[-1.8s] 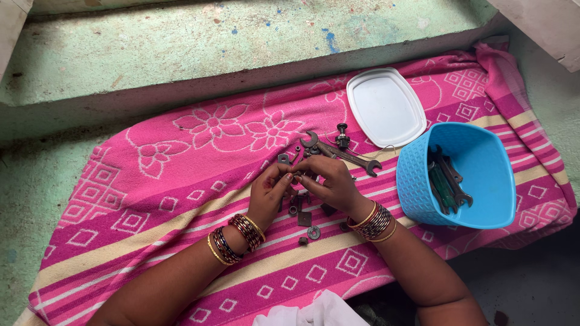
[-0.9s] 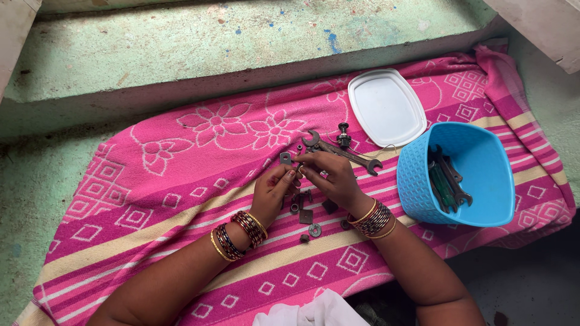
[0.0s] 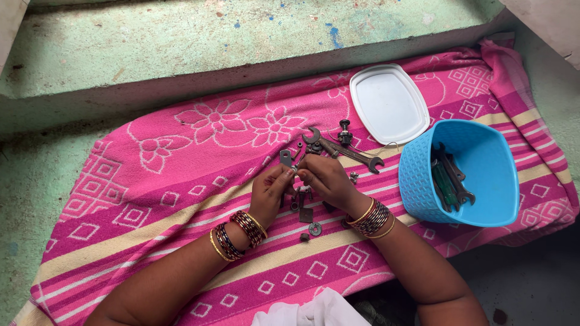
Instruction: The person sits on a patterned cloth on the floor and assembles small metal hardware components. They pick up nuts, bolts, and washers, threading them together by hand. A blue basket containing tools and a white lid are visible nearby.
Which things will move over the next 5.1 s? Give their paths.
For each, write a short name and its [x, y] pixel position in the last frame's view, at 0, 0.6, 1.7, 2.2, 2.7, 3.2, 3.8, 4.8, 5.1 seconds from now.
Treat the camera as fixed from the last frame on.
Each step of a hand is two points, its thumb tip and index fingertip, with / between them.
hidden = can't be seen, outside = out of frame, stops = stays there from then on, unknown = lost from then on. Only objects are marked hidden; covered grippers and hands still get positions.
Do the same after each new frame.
left hand: [289, 172]/[293, 182] [295, 174]/[299, 181] [297, 177]/[302, 186] [295, 176]/[301, 185] [299, 183]/[296, 177] [296, 177]/[294, 177] [290, 171]/[290, 182] [278, 164]/[285, 182] [293, 175]/[290, 172]
right hand: [299, 172]/[301, 172] [305, 171]/[302, 168] [311, 174]/[307, 176] [306, 183]/[302, 175] [308, 169]/[305, 167] [302, 173]/[299, 170] [296, 176]/[297, 177] [295, 180]/[293, 172] [306, 175]/[307, 169]

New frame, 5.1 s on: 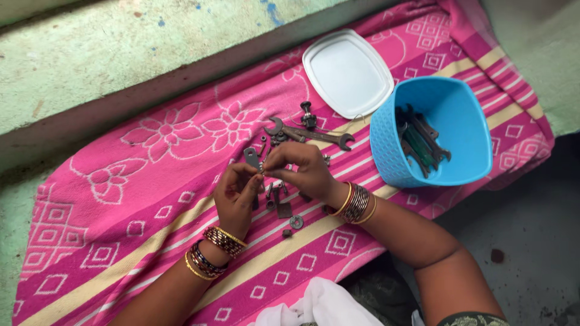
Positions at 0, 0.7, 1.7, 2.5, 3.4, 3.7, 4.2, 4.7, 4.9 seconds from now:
right hand: [270, 174]/[269, 168] [271, 173]/[265, 169] [274, 170]/[265, 166] [265, 182]/[254, 170] [306, 131]/[315, 100] [358, 111]/[432, 85] [356, 100]/[355, 88] [321, 164]/[317, 153] [324, 162]/[319, 154]

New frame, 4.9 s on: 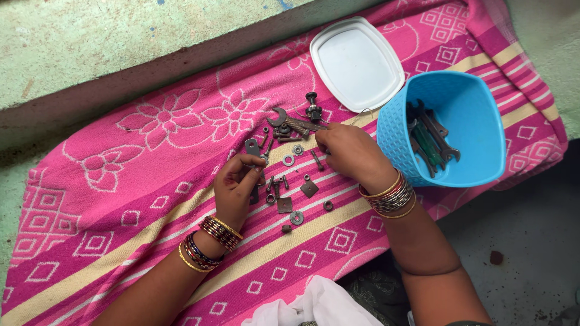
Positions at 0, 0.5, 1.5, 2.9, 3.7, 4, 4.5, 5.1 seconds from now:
small silver nut: [323, 151] [316, 149] [273, 167] [267, 161] [272, 170] [271, 168] [270, 167] [263, 168]
left hand: [259, 168]/[261, 162] [263, 169]/[266, 164] [274, 178]/[268, 170] [251, 170]/[263, 164] [275, 180]/[268, 173] [272, 173]/[271, 178] [265, 169]/[266, 180] [257, 166]/[263, 184]
right hand: [330, 154]/[325, 146] [314, 156]/[314, 144] [276, 167]/[275, 159] [276, 173]/[271, 163] [277, 165]/[275, 167] [277, 166]/[274, 166] [273, 170]/[271, 166] [271, 180]/[269, 173]

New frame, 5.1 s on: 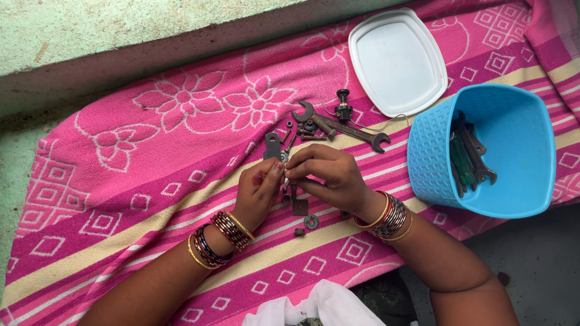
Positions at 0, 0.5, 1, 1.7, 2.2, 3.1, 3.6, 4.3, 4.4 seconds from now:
small metal bolt: [284, 168] [292, 168] [287, 167] [291, 168] [292, 171] [286, 164] [297, 176] stops
small silver nut: [285, 168] [294, 167] [289, 166] [292, 167] [290, 166] [288, 164] [298, 178] stops
left hand: [279, 164]/[282, 182] [292, 171]/[292, 175] [283, 169]/[287, 183] [288, 169]/[290, 180] [292, 171]/[294, 181] [280, 165]/[289, 172] [291, 171]/[294, 177] stops
right hand: [294, 183]/[293, 176] [299, 168]/[295, 162] [295, 176]/[294, 169] [296, 170]/[295, 164] [296, 174]/[307, 172] [285, 179]/[292, 163] [332, 137]/[333, 130] [429, 142]/[450, 127] [427, 140]/[444, 128]

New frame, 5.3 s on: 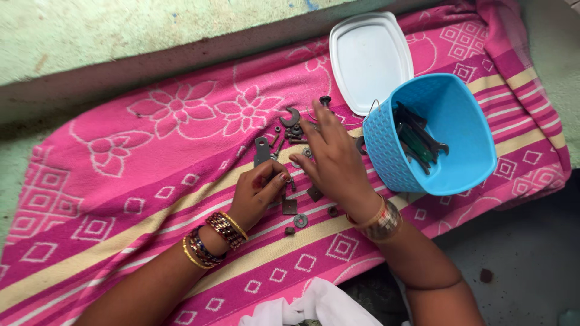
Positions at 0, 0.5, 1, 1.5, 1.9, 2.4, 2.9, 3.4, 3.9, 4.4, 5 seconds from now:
white plastic lid: [371, 62] [369, 69] [242, 34] [210, 69] stops
blue plastic tool basket: [430, 134] [430, 134] [430, 134] [430, 134] [434, 133] [426, 118] [413, 116] stops
small metal bolt: [288, 177] [288, 182] [293, 180] [290, 179] [288, 175] [290, 176] [251, 157] [250, 158] [258, 158] [265, 169] [258, 164]
small silver nut: [289, 178] hidden hidden hidden hidden hidden hidden hidden hidden hidden [259, 163]
left hand: [284, 176]/[286, 180] [285, 182]/[288, 183] [291, 180]/[292, 182] [289, 179]/[290, 179] [289, 179]/[290, 179] [288, 181]/[290, 180] [236, 154]/[254, 135] [236, 160]/[257, 137] [252, 168]/[250, 146] [263, 177]/[261, 168] [255, 166]/[258, 159]
right hand: [292, 154]/[303, 117] [286, 94]/[327, 66] [234, 134]/[237, 90] [343, 146]/[357, 119] [394, 176]/[410, 170] [393, 160]/[406, 148] [257, 167]/[253, 157] [256, 160]/[257, 150] [265, 155]/[264, 154] [266, 163]/[276, 172] [266, 163]/[268, 171]

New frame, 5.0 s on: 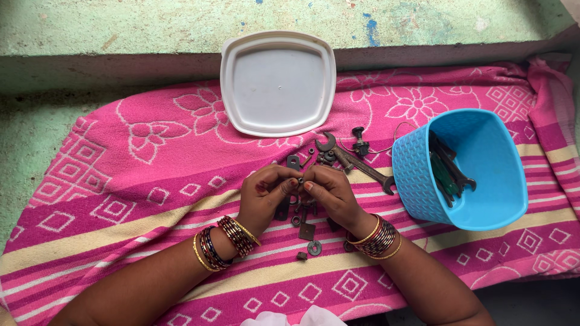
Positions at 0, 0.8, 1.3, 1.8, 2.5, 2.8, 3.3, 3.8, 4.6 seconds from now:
black knob with metal fitting: [360, 142] [360, 142] [360, 142] [360, 142] [360, 142] [360, 142] [360, 142] [357, 141] [301, 183]
left hand: [297, 183]/[300, 177] [300, 184]/[298, 178] [299, 182]/[297, 178] [297, 182]/[295, 182] [293, 180]/[295, 184] [290, 175]/[295, 182] [292, 178]/[296, 184] [296, 179]/[296, 186] [295, 182]/[296, 165]
right hand: [307, 182]/[306, 191] [305, 179]/[305, 187] [304, 181]/[300, 180] [301, 185]/[303, 185] [313, 176]/[312, 167] [426, 144]/[427, 134] [406, 148]/[429, 142] [350, 159]/[351, 142] [314, 196]/[299, 176]

